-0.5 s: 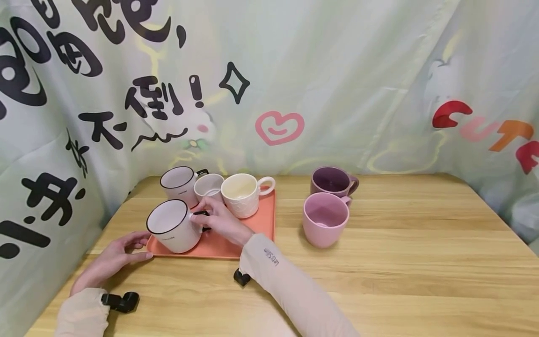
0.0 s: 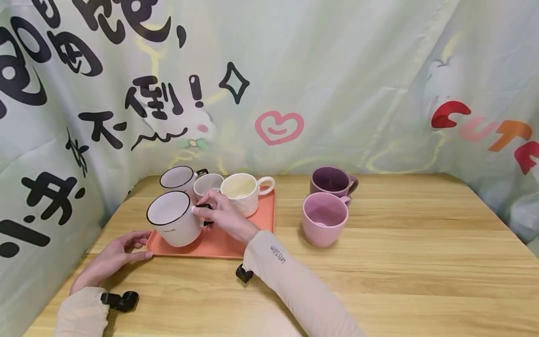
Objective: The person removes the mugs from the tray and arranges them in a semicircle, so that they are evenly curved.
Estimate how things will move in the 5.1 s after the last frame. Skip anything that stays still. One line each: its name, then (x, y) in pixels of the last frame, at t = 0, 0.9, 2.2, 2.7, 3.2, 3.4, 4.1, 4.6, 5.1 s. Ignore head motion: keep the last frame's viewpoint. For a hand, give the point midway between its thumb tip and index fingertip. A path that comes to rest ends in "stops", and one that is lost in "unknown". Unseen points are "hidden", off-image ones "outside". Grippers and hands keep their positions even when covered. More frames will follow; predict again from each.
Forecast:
white ribbed mug with black rim and handle: (175, 219) (184, 200) (218, 173) (237, 159) (256, 151) (262, 149) (289, 145) (305, 145) (315, 148)
right hand: (198, 211) (209, 195) (244, 168) (267, 155) (288, 147) (296, 144) (322, 143) (337, 143) (346, 145)

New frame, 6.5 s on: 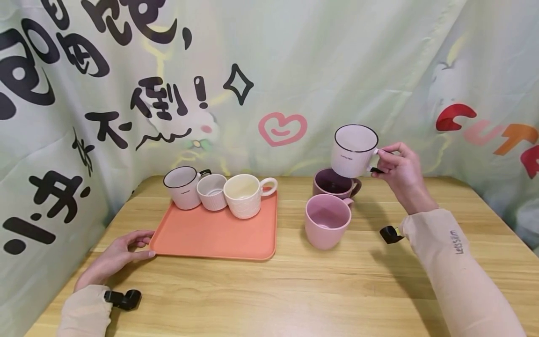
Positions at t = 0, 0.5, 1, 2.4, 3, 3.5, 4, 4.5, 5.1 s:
white ribbed mug with black rim and handle: (354, 151) (364, 150) (364, 156) (356, 174) (351, 177) stops
right hand: (384, 151) (395, 151) (392, 158) (380, 175) (377, 175) (377, 177) (377, 178) (384, 160) (369, 143)

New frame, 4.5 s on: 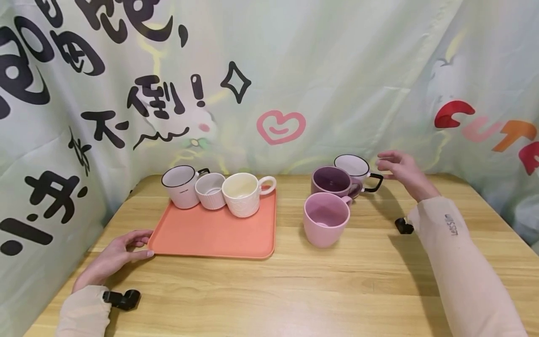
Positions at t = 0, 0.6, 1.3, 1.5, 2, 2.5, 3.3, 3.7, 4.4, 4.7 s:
right hand: (383, 158) (367, 141) (349, 134) (342, 133) (325, 135) (312, 132) (283, 142) (273, 150) (265, 171) (264, 179)

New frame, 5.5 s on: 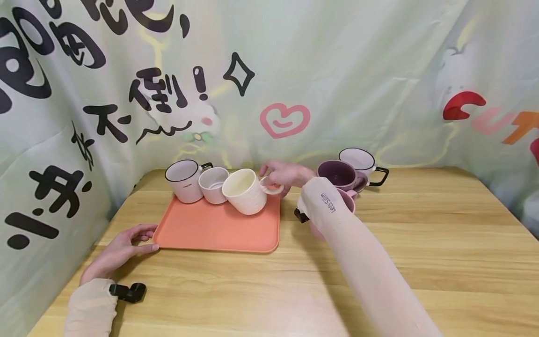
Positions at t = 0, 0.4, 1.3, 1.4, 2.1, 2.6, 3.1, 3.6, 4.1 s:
cream textured mug with round handle: (245, 191) (246, 188) (245, 168) (246, 166) (253, 154) (263, 152) (278, 149) (293, 147) (311, 144)
right hand: (266, 182) (265, 177) (270, 163) (271, 161) (282, 152) (293, 150) (307, 150) (323, 146) (341, 146)

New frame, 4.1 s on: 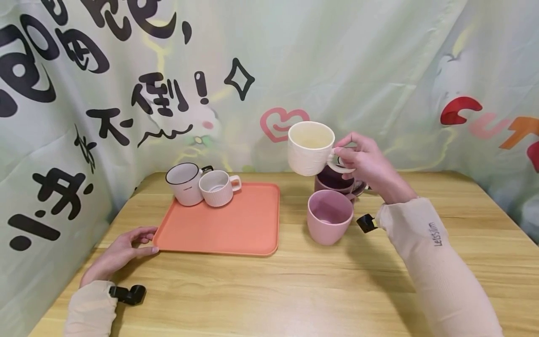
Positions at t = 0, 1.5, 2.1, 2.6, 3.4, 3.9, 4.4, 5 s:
cream textured mug with round handle: (310, 148) (354, 145) (367, 147) (380, 147) (396, 145) (399, 150) (397, 155) (388, 169)
right hand: (339, 149) (386, 149) (400, 152) (411, 153) (426, 151) (427, 156) (422, 162) (411, 173)

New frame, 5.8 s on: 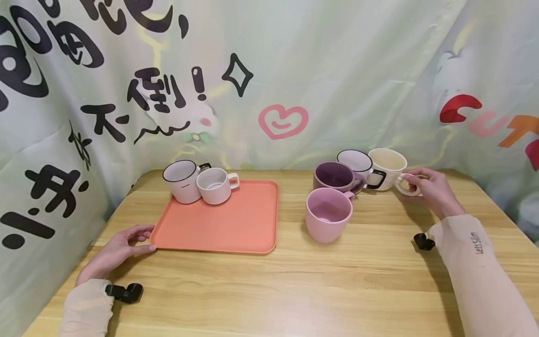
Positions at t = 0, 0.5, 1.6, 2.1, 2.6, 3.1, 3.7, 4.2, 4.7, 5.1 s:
right hand: (407, 175) (407, 175) (414, 170) (420, 152) (403, 135) (380, 125) (347, 125) (325, 126) (299, 131) (280, 139)

